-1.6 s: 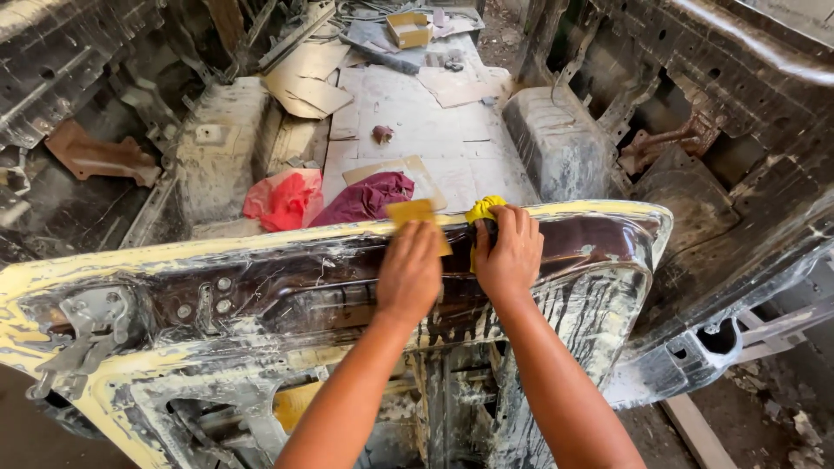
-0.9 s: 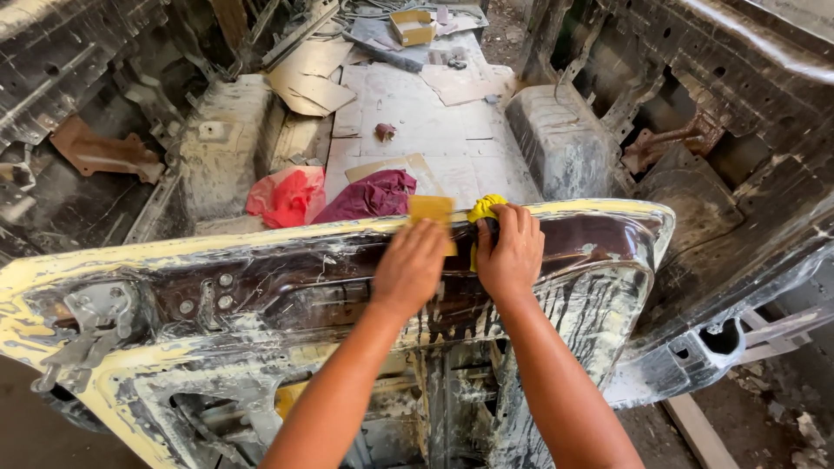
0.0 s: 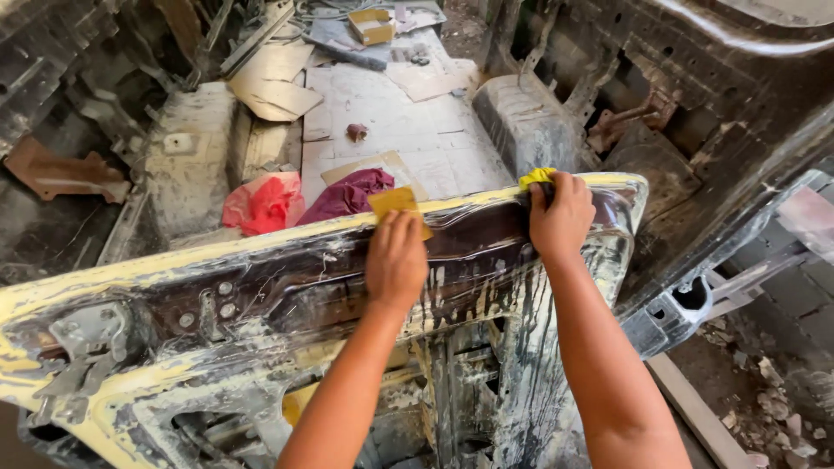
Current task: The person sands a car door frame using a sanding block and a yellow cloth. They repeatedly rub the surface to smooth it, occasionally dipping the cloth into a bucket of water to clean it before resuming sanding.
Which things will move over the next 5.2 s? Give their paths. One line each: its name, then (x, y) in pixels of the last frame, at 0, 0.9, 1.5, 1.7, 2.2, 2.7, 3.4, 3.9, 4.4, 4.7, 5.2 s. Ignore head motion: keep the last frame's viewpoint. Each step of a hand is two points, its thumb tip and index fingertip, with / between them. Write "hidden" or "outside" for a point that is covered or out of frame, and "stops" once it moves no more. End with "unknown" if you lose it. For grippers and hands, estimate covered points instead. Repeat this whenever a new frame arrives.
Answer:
yellow sandpaper sheet: (397, 210) (388, 207) (310, 216) (287, 224) (357, 212) (372, 214) (368, 212) (358, 211) (379, 215) stops
yellow and grey cloth: (540, 184) (546, 182) (479, 190) (357, 210) (480, 195) stops
left hand: (417, 230)/(414, 215) (402, 234)/(401, 212) (328, 246)/(323, 228) (308, 259)/(303, 235) (379, 237)/(375, 218) (386, 241)/(377, 218) (383, 242)/(380, 219) (380, 236)/(374, 217) (396, 244)/(392, 220) stops
right hand: (529, 186)/(544, 177) (540, 183)/(556, 176) (470, 194)/(486, 183) (352, 226)/(358, 213) (472, 207)/(482, 194) (482, 203)/(494, 188) stops

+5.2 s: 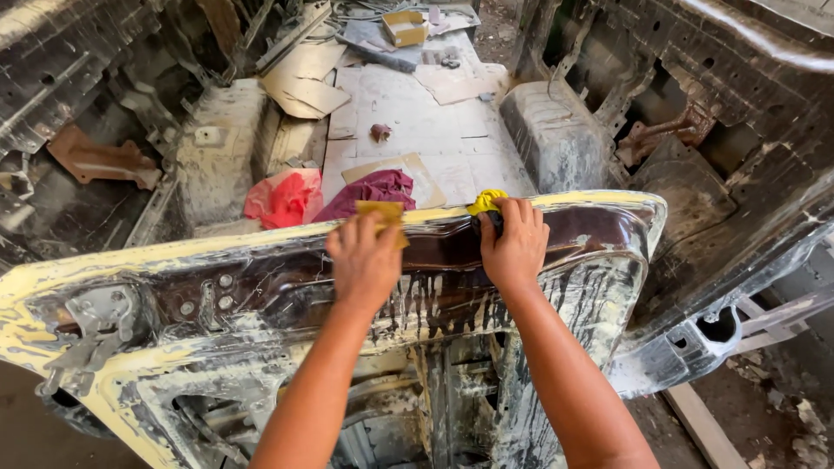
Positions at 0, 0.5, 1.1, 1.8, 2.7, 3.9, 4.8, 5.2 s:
yellow sandpaper sheet: (380, 219) (374, 219) (312, 216) (357, 213) (310, 229) (324, 225) (331, 222) (396, 211)
yellow and grey cloth: (487, 206) (486, 207) (434, 219) (428, 208) stops
left hand: (395, 248)/(390, 230) (393, 250)/(392, 228) (320, 256)/(317, 233) (369, 238)/(367, 220) (326, 254)/(324, 232) (332, 252)/(329, 232) (335, 253)/(330, 235) (388, 238)/(390, 227)
right hand: (482, 216)/(495, 203) (481, 214)/(495, 202) (430, 230)/(441, 213) (423, 215)/(436, 203) (423, 221)/(436, 210) stops

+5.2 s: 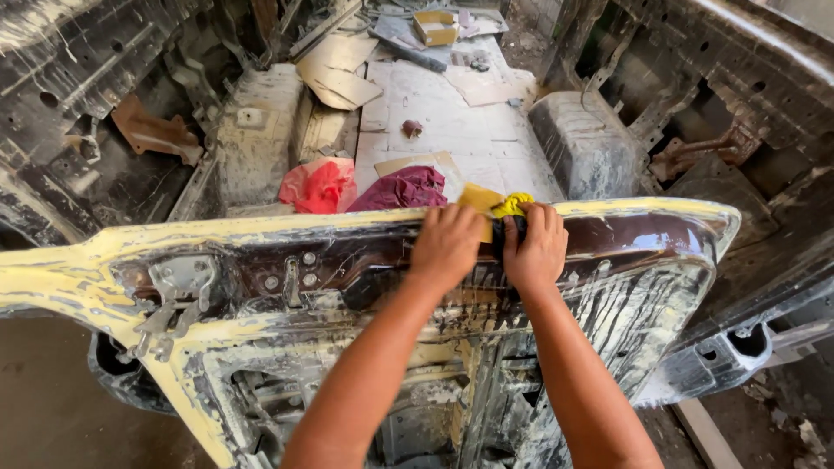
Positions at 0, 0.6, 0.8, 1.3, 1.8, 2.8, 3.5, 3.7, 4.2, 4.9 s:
yellow sandpaper sheet: (478, 205) (359, 196) (394, 214) (528, 201) (466, 202) (459, 199) (577, 188) (650, 189) (673, 191) (585, 204)
yellow and grey cloth: (513, 208) (411, 211) (543, 203) (622, 200) (625, 201) (532, 218) (559, 227) (580, 213) (557, 209) (555, 210)
left hand: (468, 230)/(470, 219) (369, 236)/(363, 208) (400, 248)/(398, 218) (519, 225)/(526, 207) (461, 228)/(458, 216) (475, 236)/(467, 208) (575, 255)/(557, 216) (586, 232)/(574, 202) (570, 216)/(562, 200) (562, 219)/(544, 203)
right hand: (508, 217)/(523, 205) (404, 217)/(421, 211) (539, 208)/(556, 204) (617, 197)/(636, 192) (619, 199)/(639, 195) (527, 229)/(537, 217) (583, 191)/(598, 191) (656, 196)/(674, 196) (679, 194)/(705, 183) (598, 199)/(607, 190)

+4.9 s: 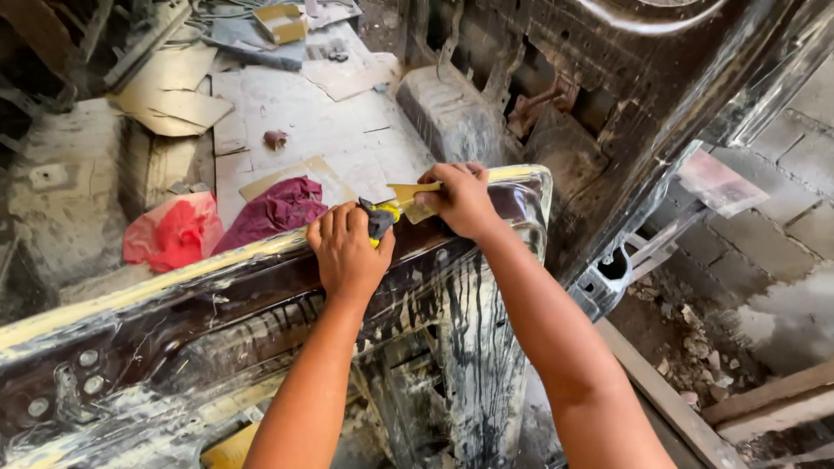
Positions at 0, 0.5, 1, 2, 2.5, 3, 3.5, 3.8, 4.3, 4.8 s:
yellow sandpaper sheet: (414, 199) (474, 170) (502, 161) (438, 172) (464, 169) (518, 169) (532, 171) (444, 179) (476, 172) (502, 165)
yellow and grey cloth: (378, 219) (382, 220) (381, 221) (376, 221) (377, 222) (395, 218) (437, 189) (359, 226) stops
left hand: (388, 225)/(365, 214) (389, 225)/(365, 218) (390, 226)/(364, 219) (385, 227)/(358, 220) (385, 226)/(359, 220) (395, 223)/(386, 206) (436, 202)/(433, 183) (363, 232)/(348, 217) (372, 230)/(356, 218) (369, 234)/(350, 220)
right hand: (424, 192)/(432, 181) (474, 180)/(483, 163) (508, 177)/(540, 151) (409, 240)/(439, 186) (426, 227)/(458, 182) (478, 225)/(505, 186) (502, 222)/(521, 187) (405, 250)/(429, 195) (418, 239)/(454, 183) (446, 228)/(481, 179)

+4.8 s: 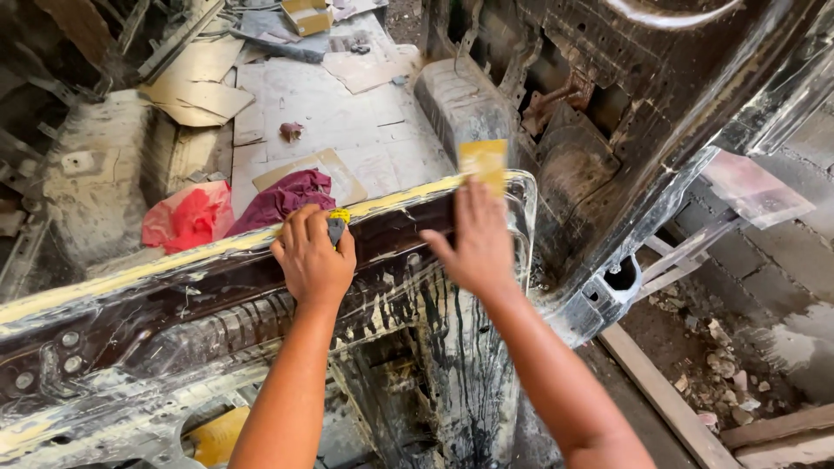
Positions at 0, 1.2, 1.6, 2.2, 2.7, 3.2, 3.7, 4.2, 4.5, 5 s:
yellow sandpaper sheet: (482, 167) (398, 190) (397, 198) (395, 211) (462, 188) (504, 168) (483, 178) (476, 188) (314, 216) (346, 210)
yellow and grey cloth: (336, 224) (335, 222) (338, 222) (337, 221) (364, 219) (364, 221) (356, 219) (420, 195) (225, 235) (249, 234)
left hand: (344, 231)/(324, 216) (342, 229)/(323, 214) (343, 231)/(324, 215) (344, 232)/(324, 213) (369, 226)/(355, 210) (372, 229)/(355, 212) (366, 223)/(343, 209) (407, 212)/(418, 190) (233, 251)/(213, 235) (255, 240)/(235, 227)
right hand: (420, 229)/(462, 180) (400, 246)/(403, 200) (410, 219)/(403, 209) (397, 213)/(397, 187) (461, 193)/(459, 183) (499, 183)/(500, 173) (474, 188)/(474, 181) (471, 195)/(474, 187) (326, 230)/(315, 222) (353, 223)/(342, 216)

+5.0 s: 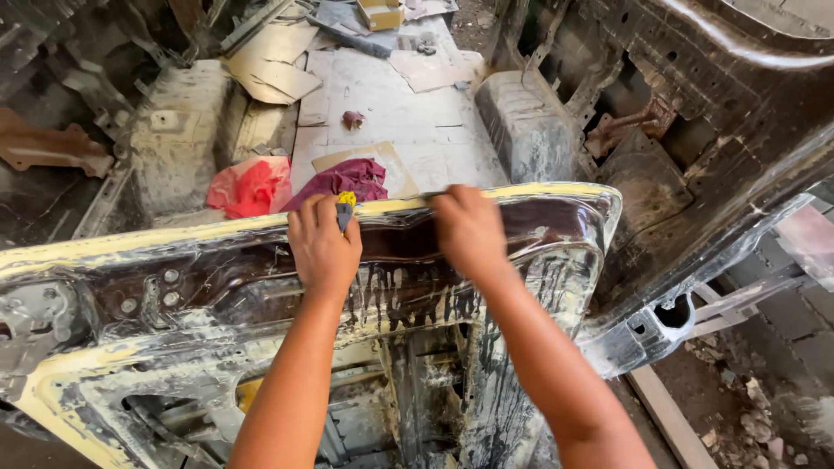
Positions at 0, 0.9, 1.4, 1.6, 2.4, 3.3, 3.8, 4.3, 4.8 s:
yellow sandpaper sheet: (437, 198) (442, 207) (400, 215) (509, 200) (322, 222) (390, 212) (422, 213) (373, 223) (435, 215)
yellow and grey cloth: (344, 207) (343, 210) (346, 208) (372, 205) (257, 225) (262, 221) (262, 227) (264, 225) (338, 212)
left hand: (347, 214)/(334, 199) (350, 217)/(335, 200) (353, 216)/(337, 199) (381, 220)/(362, 202) (266, 234)/(246, 217) (270, 231)/(248, 214) (270, 235)/(249, 221) (272, 235)/(250, 217) (346, 216)/(329, 205)
right hand: (441, 211)/(432, 203) (455, 219)/(446, 212) (416, 229)/(402, 218) (506, 211)/(509, 206) (334, 238)/(324, 228) (395, 222)/(393, 214) (417, 217)/(417, 212) (371, 229)/(369, 223) (438, 221)/(439, 215)

